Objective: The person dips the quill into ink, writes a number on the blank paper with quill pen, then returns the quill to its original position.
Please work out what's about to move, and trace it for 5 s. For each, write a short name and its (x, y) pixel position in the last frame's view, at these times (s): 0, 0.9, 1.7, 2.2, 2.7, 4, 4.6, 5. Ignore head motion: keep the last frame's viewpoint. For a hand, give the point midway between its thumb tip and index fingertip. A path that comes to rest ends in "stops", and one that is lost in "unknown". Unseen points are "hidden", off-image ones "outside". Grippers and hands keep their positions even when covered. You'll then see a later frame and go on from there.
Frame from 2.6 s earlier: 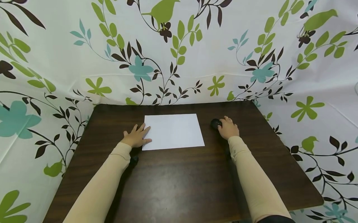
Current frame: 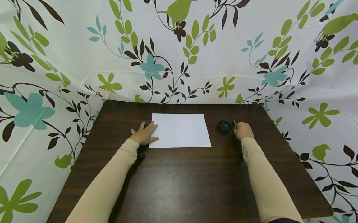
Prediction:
green feather quill pen: (235, 124) (235, 121) (237, 128) (235, 130) (235, 129) (237, 120) (241, 116) (241, 115)
right hand: (236, 130) (235, 125) (238, 128) (236, 128) (235, 128) (234, 125) stops

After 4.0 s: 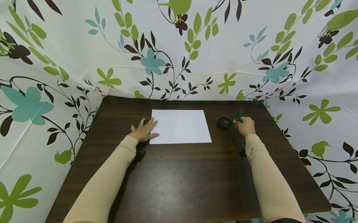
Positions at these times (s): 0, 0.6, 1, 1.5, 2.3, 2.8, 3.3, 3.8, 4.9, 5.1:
green feather quill pen: (238, 117) (242, 113) (242, 112) stops

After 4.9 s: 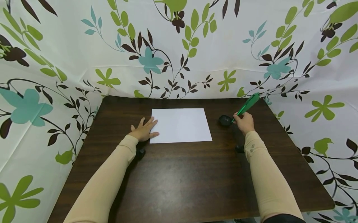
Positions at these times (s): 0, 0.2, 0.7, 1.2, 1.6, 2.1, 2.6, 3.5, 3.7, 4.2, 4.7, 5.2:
green feather quill pen: (245, 108) (244, 108) (242, 107) (240, 106) (239, 105) (237, 107) (238, 107) (238, 103) (235, 103) (232, 104) (229, 104) (224, 103)
right hand: (235, 115) (234, 115) (233, 114) (231, 113) (230, 112) (228, 114) (228, 114) (228, 110) (225, 110) (222, 110) (218, 111) (214, 110)

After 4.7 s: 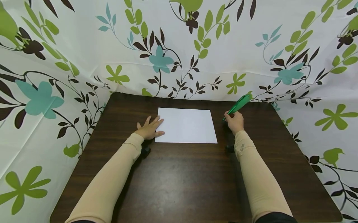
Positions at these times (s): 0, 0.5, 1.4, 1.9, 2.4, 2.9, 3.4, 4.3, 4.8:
green feather quill pen: (237, 107) (232, 106) (227, 104) (223, 103) (221, 103) (219, 103) (216, 102) (209, 101) (206, 101)
right hand: (226, 113) (221, 112) (216, 111) (212, 110) (211, 110) (208, 110) (206, 110) (199, 108) (196, 108)

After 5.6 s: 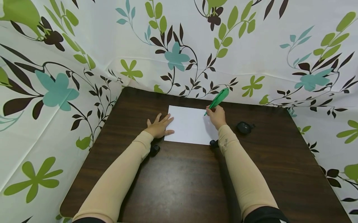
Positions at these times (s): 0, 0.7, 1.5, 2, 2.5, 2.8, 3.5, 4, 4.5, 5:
green feather quill pen: (217, 102) (215, 102) (214, 103) (213, 103) (212, 104) (211, 103) (209, 105) (208, 107) stops
right hand: (206, 108) (205, 108) (203, 109) (201, 109) (200, 109) (200, 109) (198, 110) stops

